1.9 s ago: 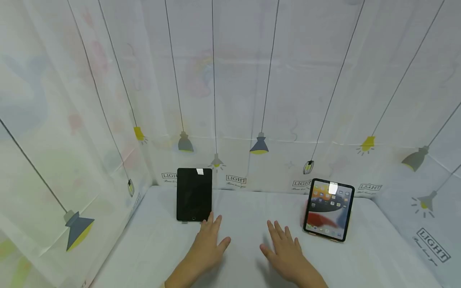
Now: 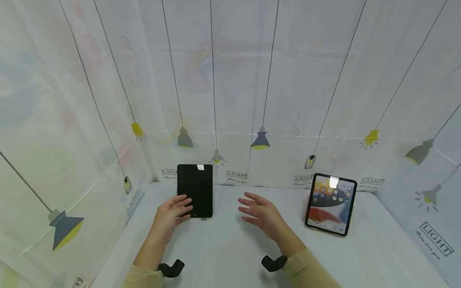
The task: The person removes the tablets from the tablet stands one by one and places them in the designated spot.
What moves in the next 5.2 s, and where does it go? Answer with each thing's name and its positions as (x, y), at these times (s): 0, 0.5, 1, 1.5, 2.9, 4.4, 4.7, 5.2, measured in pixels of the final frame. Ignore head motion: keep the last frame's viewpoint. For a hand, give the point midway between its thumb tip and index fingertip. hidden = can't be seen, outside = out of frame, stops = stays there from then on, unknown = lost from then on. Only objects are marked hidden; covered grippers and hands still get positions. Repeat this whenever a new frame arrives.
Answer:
left hand: (192, 199) (183, 194) (175, 189) (175, 180) (181, 172) stops
right hand: (251, 197) (244, 189) (240, 185) (232, 178) (223, 172) (217, 174) stops

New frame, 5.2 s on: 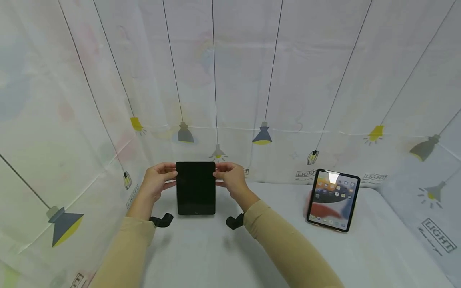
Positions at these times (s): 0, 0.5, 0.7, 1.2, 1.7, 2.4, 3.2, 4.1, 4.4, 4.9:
black tablet with dark screen: (196, 188) (196, 194) (197, 198) (197, 206) (199, 215) (203, 228) (204, 242) (205, 254) stops
left hand: (185, 168) (185, 172) (185, 174) (187, 181) (189, 189) (193, 201) (196, 214) (197, 224) (198, 227) (195, 228)
right hand: (220, 169) (220, 173) (221, 175) (222, 183) (224, 191) (228, 203) (231, 215) (232, 228) (233, 230) (234, 231)

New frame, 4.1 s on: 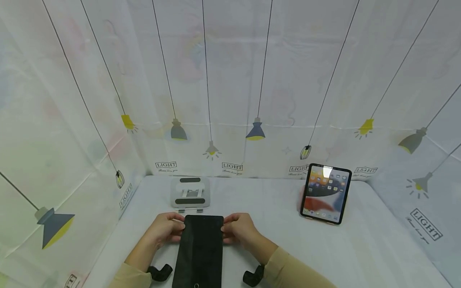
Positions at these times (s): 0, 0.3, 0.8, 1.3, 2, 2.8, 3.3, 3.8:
left hand: (192, 222) (193, 224) (190, 225) (188, 225) (188, 224) (204, 217) (218, 214) (230, 213)
right hand: (227, 224) (228, 226) (229, 227) (231, 227) (233, 227) (242, 223) (256, 221) (273, 219)

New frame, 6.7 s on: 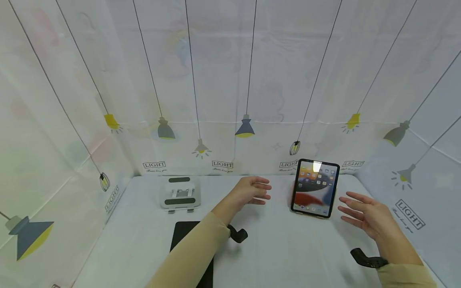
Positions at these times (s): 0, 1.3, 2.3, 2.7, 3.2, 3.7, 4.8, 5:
left hand: (274, 186) (287, 178) (296, 172) (298, 170) (300, 169) (302, 170) (305, 172) (306, 172)
right hand: (348, 195) (348, 182) (347, 176) (345, 174) (345, 174) (345, 175) stops

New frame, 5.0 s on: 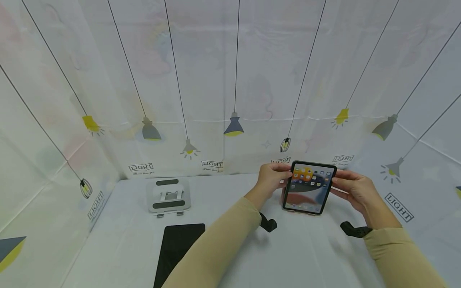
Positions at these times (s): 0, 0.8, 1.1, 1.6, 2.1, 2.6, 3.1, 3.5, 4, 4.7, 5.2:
tablet with lit colorful screen: (309, 188) (310, 187) (309, 188) (308, 193) (306, 198) (305, 203) (303, 210) (304, 212) (302, 216) (304, 224) (304, 229)
left hand: (297, 170) (296, 169) (295, 169) (293, 170) (291, 175) (290, 179) (288, 184) (288, 187) (286, 189) (286, 196) (285, 202)
right hand: (334, 175) (335, 174) (334, 174) (333, 177) (331, 181) (331, 185) (328, 190) (327, 191) (327, 195) (326, 201) (325, 206)

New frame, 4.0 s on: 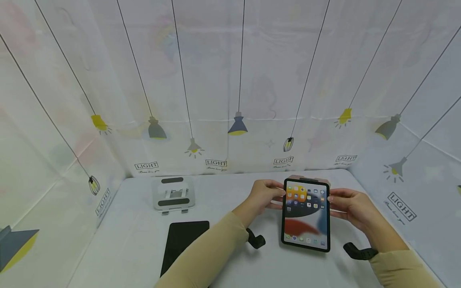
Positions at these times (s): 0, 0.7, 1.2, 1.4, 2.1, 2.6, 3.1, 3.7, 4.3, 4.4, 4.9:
tablet with lit colorful screen: (305, 214) (306, 222) (307, 227) (306, 230) (306, 237) (307, 243) (306, 245) (307, 249) (307, 252) stops
left hand: (289, 188) (289, 195) (288, 201) (288, 203) (287, 211) (287, 215) (286, 218) (286, 220) (285, 224) stops
right hand: (329, 193) (329, 199) (327, 204) (327, 207) (326, 214) (326, 219) (325, 221) (325, 225) (326, 228) stops

